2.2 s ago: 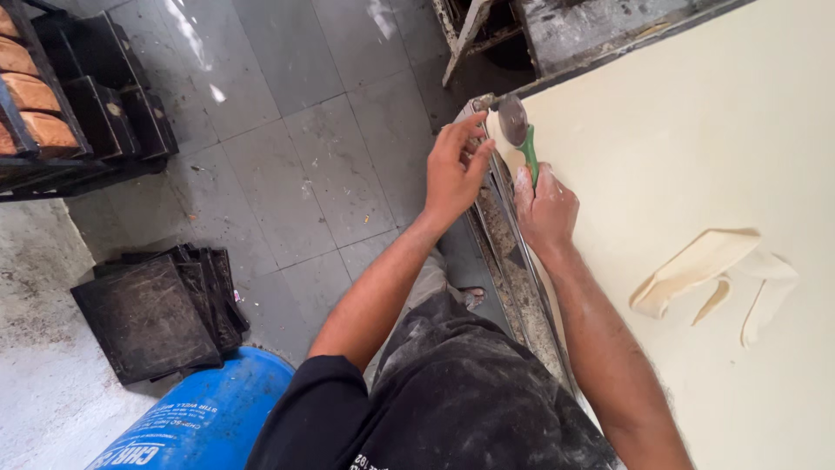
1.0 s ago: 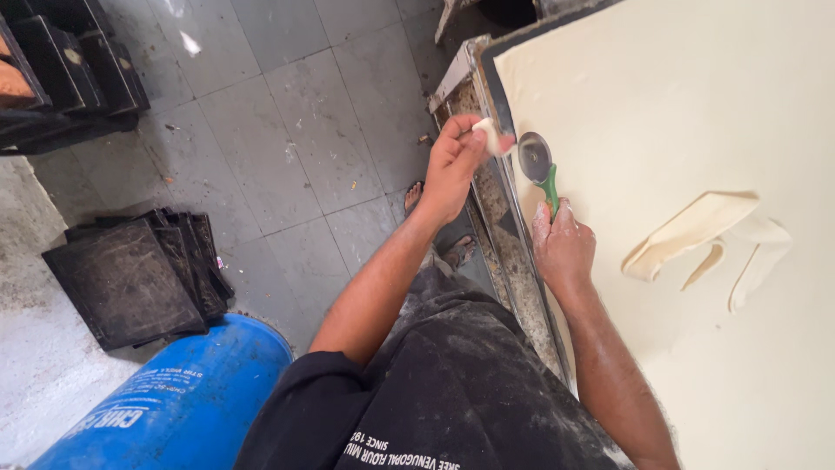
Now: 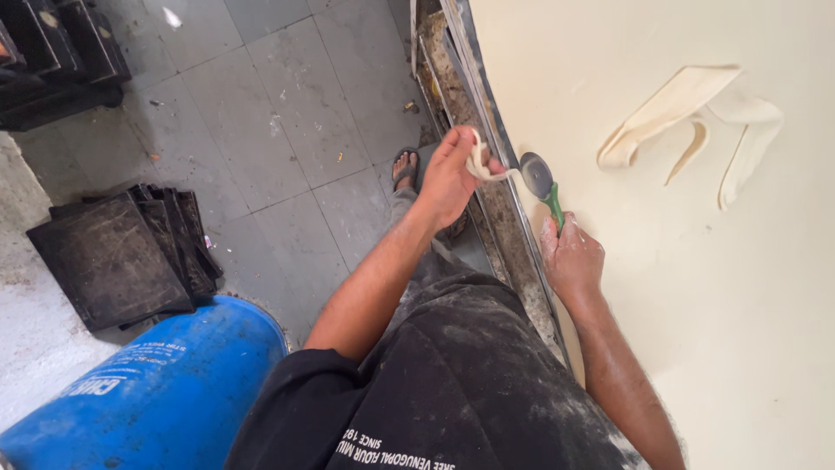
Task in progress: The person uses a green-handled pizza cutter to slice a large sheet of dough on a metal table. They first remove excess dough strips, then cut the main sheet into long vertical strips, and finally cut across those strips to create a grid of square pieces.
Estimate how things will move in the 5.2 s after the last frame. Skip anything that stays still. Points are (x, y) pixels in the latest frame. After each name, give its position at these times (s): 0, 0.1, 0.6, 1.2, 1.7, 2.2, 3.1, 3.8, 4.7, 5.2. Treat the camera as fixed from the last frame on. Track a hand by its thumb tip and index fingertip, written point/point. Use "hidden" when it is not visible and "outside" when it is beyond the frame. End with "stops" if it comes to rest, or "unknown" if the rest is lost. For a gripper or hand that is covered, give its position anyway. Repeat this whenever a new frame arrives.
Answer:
green-handled pizza cutter: (545, 191) (551, 204) (574, 272) (598, 343) (620, 413) (636, 465) outside outside outside outside
long thin dough strip: (481, 164) (489, 193) (506, 243) (533, 329) (552, 387) (568, 429) outside outside outside (739, 410)
left hand: (463, 133)/(477, 139) (484, 155)/(491, 162) (501, 230)/(518, 236) (524, 331)/(534, 336) (568, 405)/(574, 388) outside/(590, 457) outside outside outside outside
right hand: (549, 222)/(556, 221) (554, 235)/(561, 234) (575, 303)/(583, 301) (598, 375)/(606, 370) (621, 440)/(625, 432) outside outside outside outside outside

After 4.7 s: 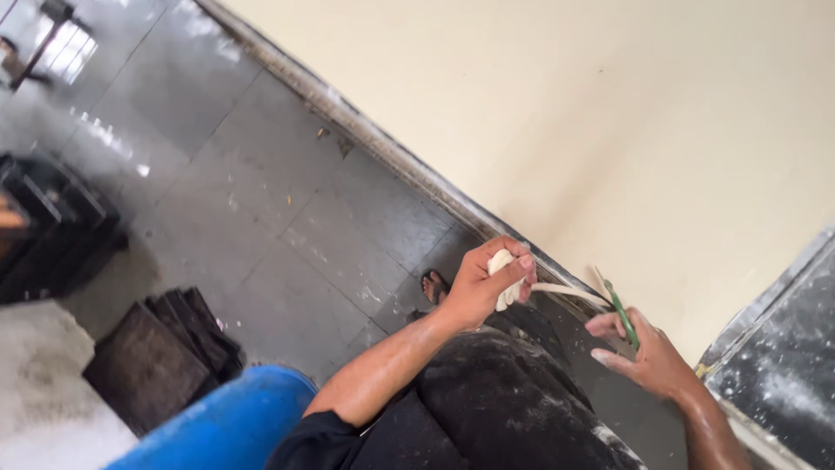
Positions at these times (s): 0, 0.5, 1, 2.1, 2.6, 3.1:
green-handled pizza cutter: (620, 309) (577, 173) (460, 16) hidden hidden hidden
long thin dough strip: (505, 275) (392, 12) outside stops
left hand: (526, 263)/(527, 263) outside outside outside stops
right hand: (594, 352)/(599, 325) (547, 210)/(564, 203) (468, 24)/(455, 44) outside unknown

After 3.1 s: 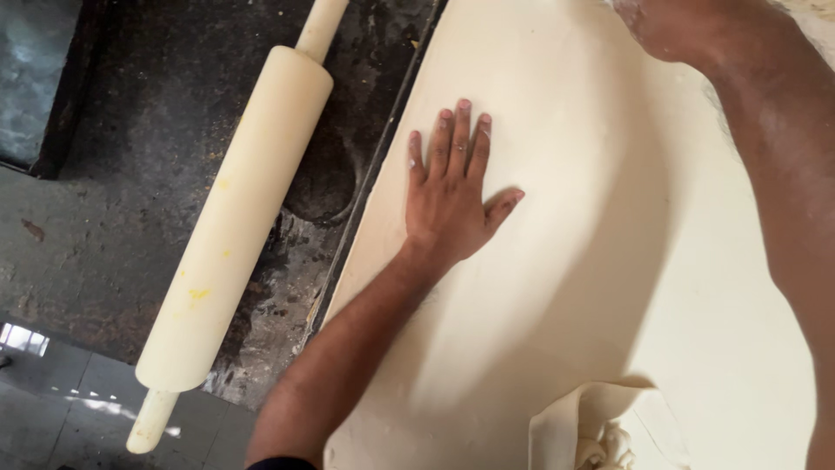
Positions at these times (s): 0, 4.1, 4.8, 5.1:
left hand: (522, 190)/(483, 116) outside outside outside

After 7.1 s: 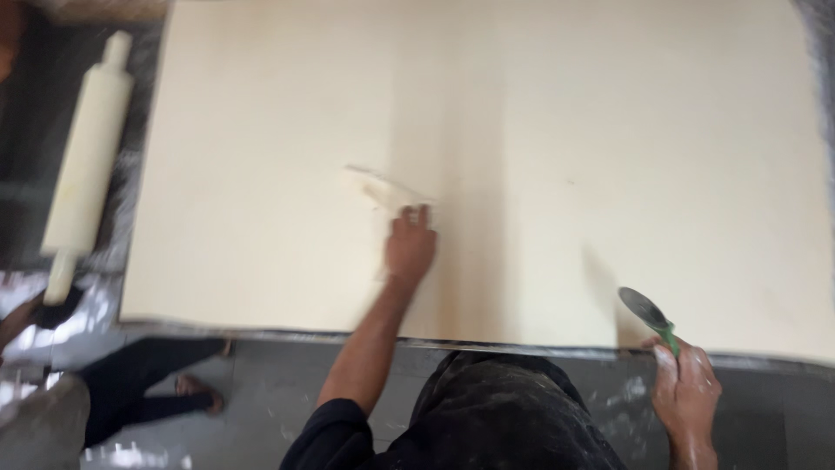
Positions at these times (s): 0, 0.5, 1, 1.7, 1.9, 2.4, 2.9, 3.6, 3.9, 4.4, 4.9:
green-handled pizza cutter: (656, 322) (714, 469) outside outside outside outside outside outside outside outside outside
bunch of dough scraps: (394, 209) (517, 231) (830, 339) outside outside outside outside outside hidden hidden hidden
left hand: (428, 230)/(420, 204) (532, 204)/(548, 200) outside outside outside outside outside outside outside outside outside
right hand: (664, 344)/(651, 340) outside outside outside outside outside outside outside outside outside outside

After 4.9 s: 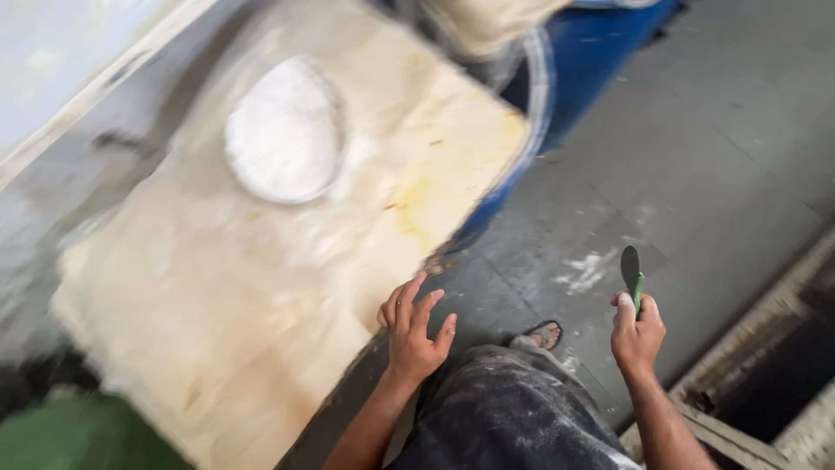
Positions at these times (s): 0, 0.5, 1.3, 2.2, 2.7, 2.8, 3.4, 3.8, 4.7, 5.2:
green-handled pizza cutter: (634, 281) (814, 326) outside outside outside outside outside outside outside outside
left hand: (451, 315)/(438, 293) (685, 258)/(686, 230) outside outside outside outside outside outside outside outside
right hand: (621, 296)/(617, 301) (818, 336)/(795, 324) outside outside outside outside outside outside outside outside

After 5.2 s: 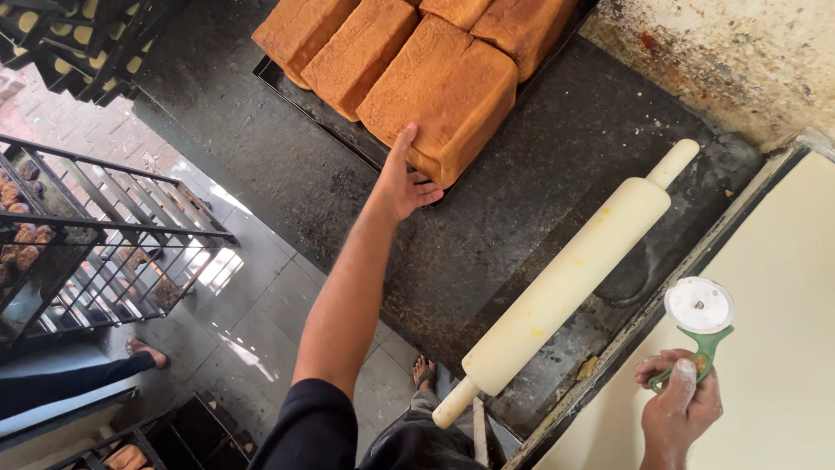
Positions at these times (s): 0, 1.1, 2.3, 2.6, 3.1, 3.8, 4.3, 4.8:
green-handled pizza cutter: (699, 332) (801, 362) outside outside outside (825, 270) (799, 294) (761, 332)
left hand: (412, 129)/(420, 149) (521, 276)/(504, 232) (620, 405)/(616, 368) (615, 401)/(613, 367) (613, 401)/(614, 370) (612, 420)/(613, 385) (596, 445)/(599, 407) (569, 468)/(573, 430)
right hand: (688, 362)/(669, 358) (784, 392)/(749, 378) outside/(830, 246) outside/(833, 248) outside (784, 289)/(779, 302) (759, 313)/(755, 325) (721, 353)/(722, 364)

